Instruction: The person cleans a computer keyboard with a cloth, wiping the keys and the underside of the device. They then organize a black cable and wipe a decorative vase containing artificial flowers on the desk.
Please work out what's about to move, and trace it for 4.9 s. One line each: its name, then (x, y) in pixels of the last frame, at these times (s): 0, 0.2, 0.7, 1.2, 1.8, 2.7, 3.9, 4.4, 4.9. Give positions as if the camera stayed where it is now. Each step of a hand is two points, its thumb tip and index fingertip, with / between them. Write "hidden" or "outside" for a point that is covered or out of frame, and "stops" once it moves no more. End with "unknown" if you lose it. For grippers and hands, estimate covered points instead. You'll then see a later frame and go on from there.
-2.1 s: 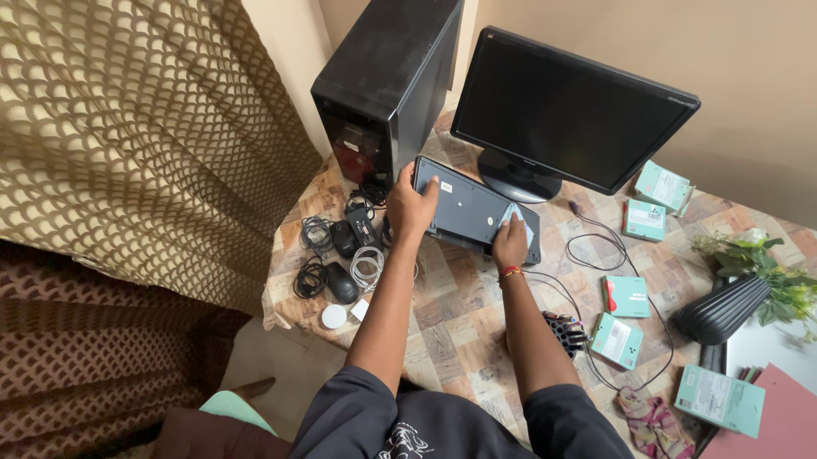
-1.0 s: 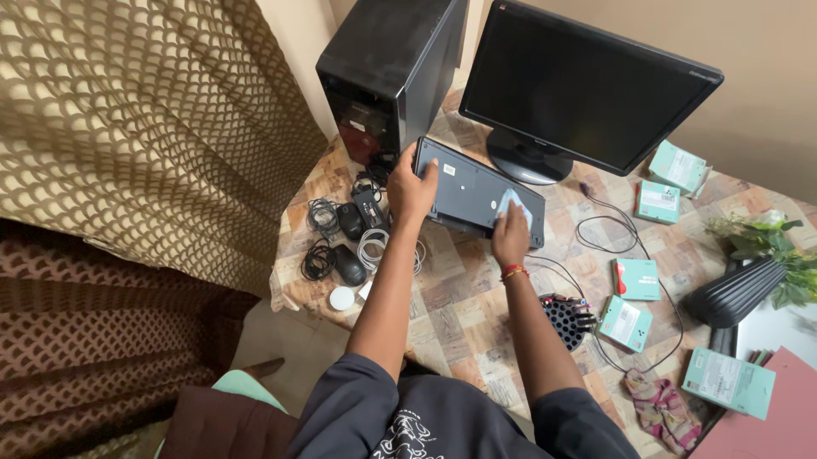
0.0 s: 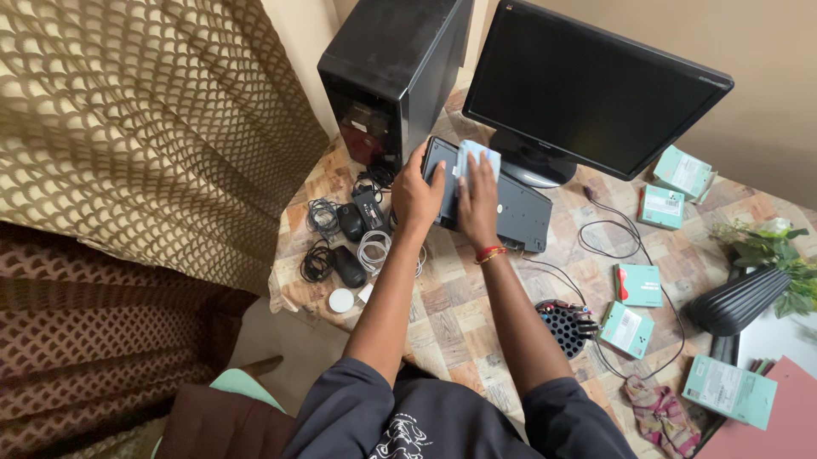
black computer keyboard: (490, 200) (485, 197) (481, 194) (482, 195) (482, 207) (483, 206) (475, 206) (482, 207) (496, 206)
light blue cleaning cloth: (479, 159) (507, 170) (553, 201) (532, 223) (500, 223) (462, 228) (488, 217) (447, 196) (449, 163)
left hand: (442, 163)/(425, 140) (441, 164)/(424, 143) (439, 162)/(427, 142) (440, 164)/(425, 143) (441, 174)/(428, 154) (439, 179)/(426, 156) (433, 189)/(419, 167) (424, 179)/(426, 168) (455, 188)/(432, 170)
right hand: (462, 179)/(472, 153) (495, 182)/(504, 163) (549, 194)/(562, 189) (523, 224)/(539, 216) (488, 236)/(506, 222) (451, 263)/(455, 235) (482, 234)/(490, 219) (442, 230)/(439, 203) (453, 182)/(450, 158)

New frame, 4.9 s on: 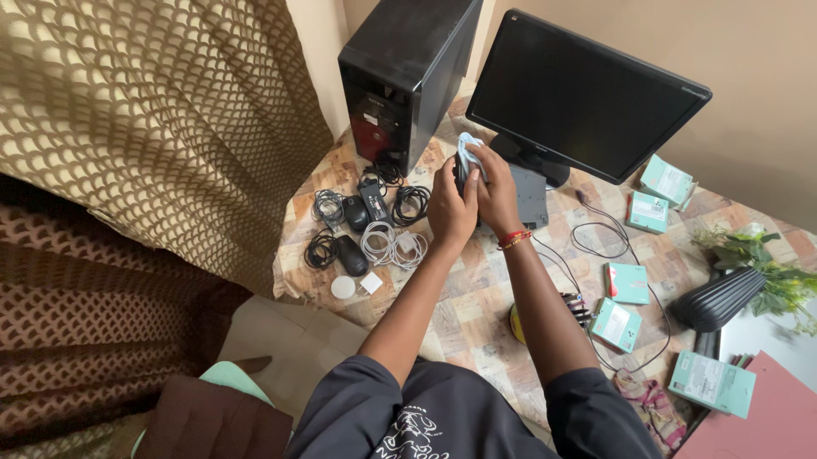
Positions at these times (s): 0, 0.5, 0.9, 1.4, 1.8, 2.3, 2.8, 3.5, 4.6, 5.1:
black computer keyboard: (513, 191) (500, 195) (505, 196) (518, 197) (501, 204) (501, 226) (501, 239) (504, 235) (516, 226) (531, 236)
light blue cleaning cloth: (470, 150) (503, 161) (499, 181) (496, 166) (511, 198) (497, 222) (482, 237) (493, 238) (487, 236) (499, 226)
left hand: (475, 173)/(453, 158) (472, 180)/(456, 159) (469, 178)/(452, 159) (475, 180)/(459, 161) (455, 190)/(440, 174) (450, 224)/(420, 212) (454, 244)/(420, 239) (437, 233)/(429, 230) (442, 222)/(436, 213) (444, 210)/(449, 216)
right hand: (473, 169)/(470, 146) (503, 172)/(501, 157) (493, 200)/(495, 180) (494, 189)/(495, 165) (507, 212)/(509, 196) (496, 234)/(497, 218) (483, 247)/(484, 233) (487, 252)/(492, 236) (491, 257)/(484, 236) (496, 240)/(498, 216)

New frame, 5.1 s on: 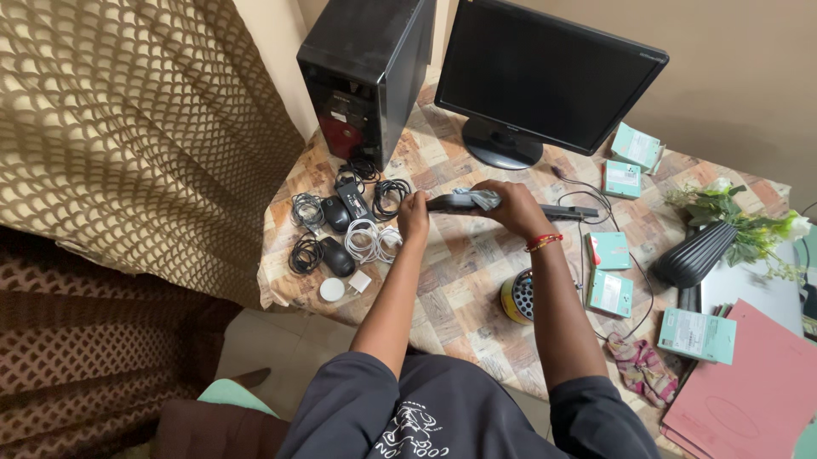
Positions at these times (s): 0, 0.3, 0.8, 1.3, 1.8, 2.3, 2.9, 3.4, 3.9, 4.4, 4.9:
black computer keyboard: (508, 208) (516, 210) (512, 205) (499, 208) (505, 212) (503, 215) (489, 220) stops
light blue cleaning cloth: (475, 199) (478, 187) (484, 161) (476, 158) (467, 171) (468, 188) (487, 174) (533, 170) (600, 188) (672, 208) (652, 214)
left hand: (422, 191)/(427, 197) (446, 173)/(447, 181) (455, 156)/(445, 170) (445, 152)/(429, 165) (448, 168)/(424, 172) (448, 176)/(424, 179) (479, 165)/(467, 171) (547, 173)/(544, 178) (622, 192)/(614, 195) (698, 218)/(682, 223) (658, 214)/(635, 212)
right hand: (473, 213)/(473, 189) (472, 200)/(477, 179) (480, 165)/(484, 157) (483, 153)/(484, 149) (474, 170)/(476, 158) (479, 189)/(478, 174) (494, 182)/(494, 163) (527, 190)/(545, 164) (607, 218)/(622, 183) (703, 245)/(711, 200) (679, 237)/(687, 203)

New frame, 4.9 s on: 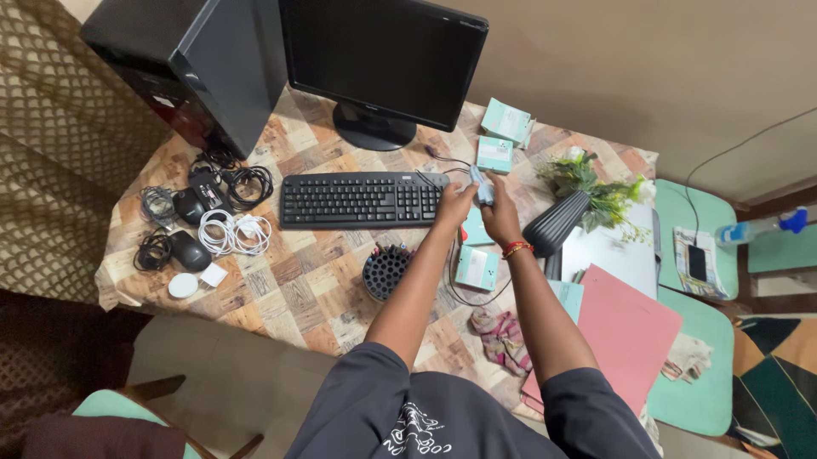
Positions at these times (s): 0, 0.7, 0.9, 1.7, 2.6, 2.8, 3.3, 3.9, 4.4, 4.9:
light blue cleaning cloth: (481, 185) (441, 236) (437, 271) (439, 264) stops
black keyboard cable with purple plug: (456, 175) (456, 175) (456, 175) (464, 181) (465, 179) (467, 177) (478, 185) (484, 174) (497, 176) (492, 165)
left hand: (476, 184)/(464, 184) (458, 182)/(436, 180) (457, 180)/(436, 178) (466, 156)/(456, 165) (463, 146)/(447, 151) (464, 145)/(449, 151) (466, 149)/(451, 154) (468, 159)/(454, 161) (472, 166)/(464, 158) (474, 186)/(466, 159)
right hand: (487, 204)/(489, 172) (438, 245)/(433, 230) (440, 272)/(429, 253) (469, 179)/(469, 170) (469, 174)/(474, 173) (474, 179)/(479, 173) (495, 167)/(503, 159) (504, 156)/(506, 146) (520, 152)/(522, 135) (513, 189)/(507, 178)

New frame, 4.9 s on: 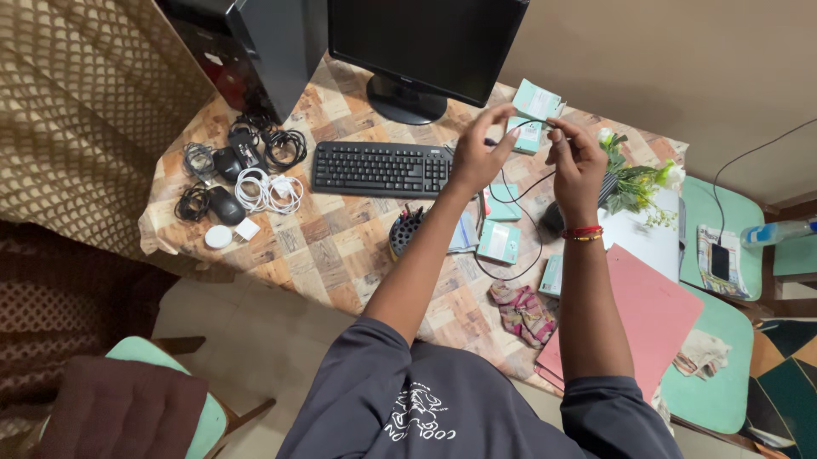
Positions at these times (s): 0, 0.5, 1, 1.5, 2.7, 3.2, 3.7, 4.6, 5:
black keyboard cable with purple plug: (529, 128) (507, 118) (410, 94) (375, 110) (451, 172) (454, 110) (438, 110) (422, 148) (427, 143)
left hand: (518, 130)/(512, 104) (473, 119)/(488, 131) (342, 84)/(364, 88) (342, 106)/(361, 102) (444, 168)/(437, 188) (401, 105)/(408, 129) (405, 111)/(400, 140) (452, 156)/(455, 183) (426, 141)/(408, 165)
right hand: (556, 132)/(550, 123) (526, 135)/(523, 128) (471, 164)/(474, 163) (418, 159)/(420, 157) (466, 190)/(471, 190) (502, 176)/(498, 179) (489, 171)/(495, 175) (441, 178)/(447, 166) (470, 158)/(475, 157)

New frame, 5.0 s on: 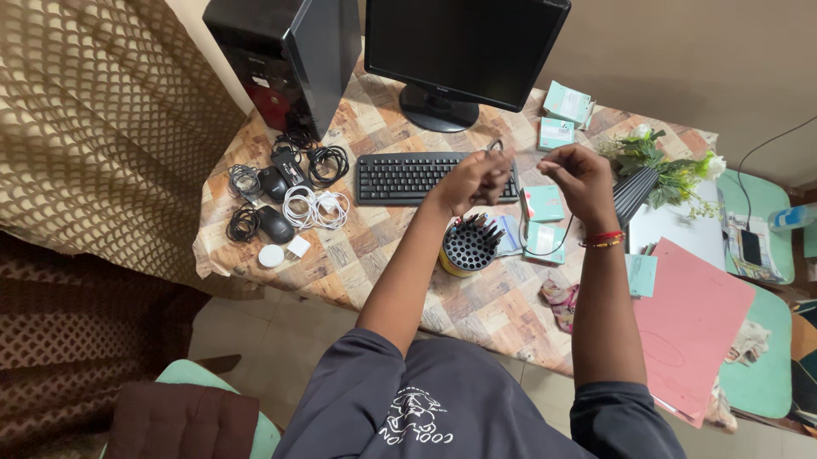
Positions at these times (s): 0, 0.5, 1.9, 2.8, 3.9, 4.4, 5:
black keyboard cable with purple plug: (504, 152) (495, 103) (469, 150) (390, 114) (455, 124) (489, 110) (492, 80)
left hand: (509, 150)/(487, 175) (468, 117)/(467, 141) (472, 148)/(453, 173) (353, 91)/(357, 113) (483, 129)/(491, 144) (475, 86)/(481, 98) (478, 73)/(484, 80)
right hand: (544, 164)/(549, 163) (550, 148)/(548, 144) (508, 146)/(508, 142) (457, 146)/(459, 144) (489, 127)/(493, 122) (502, 120)/(502, 114) (485, 104)/(494, 101)

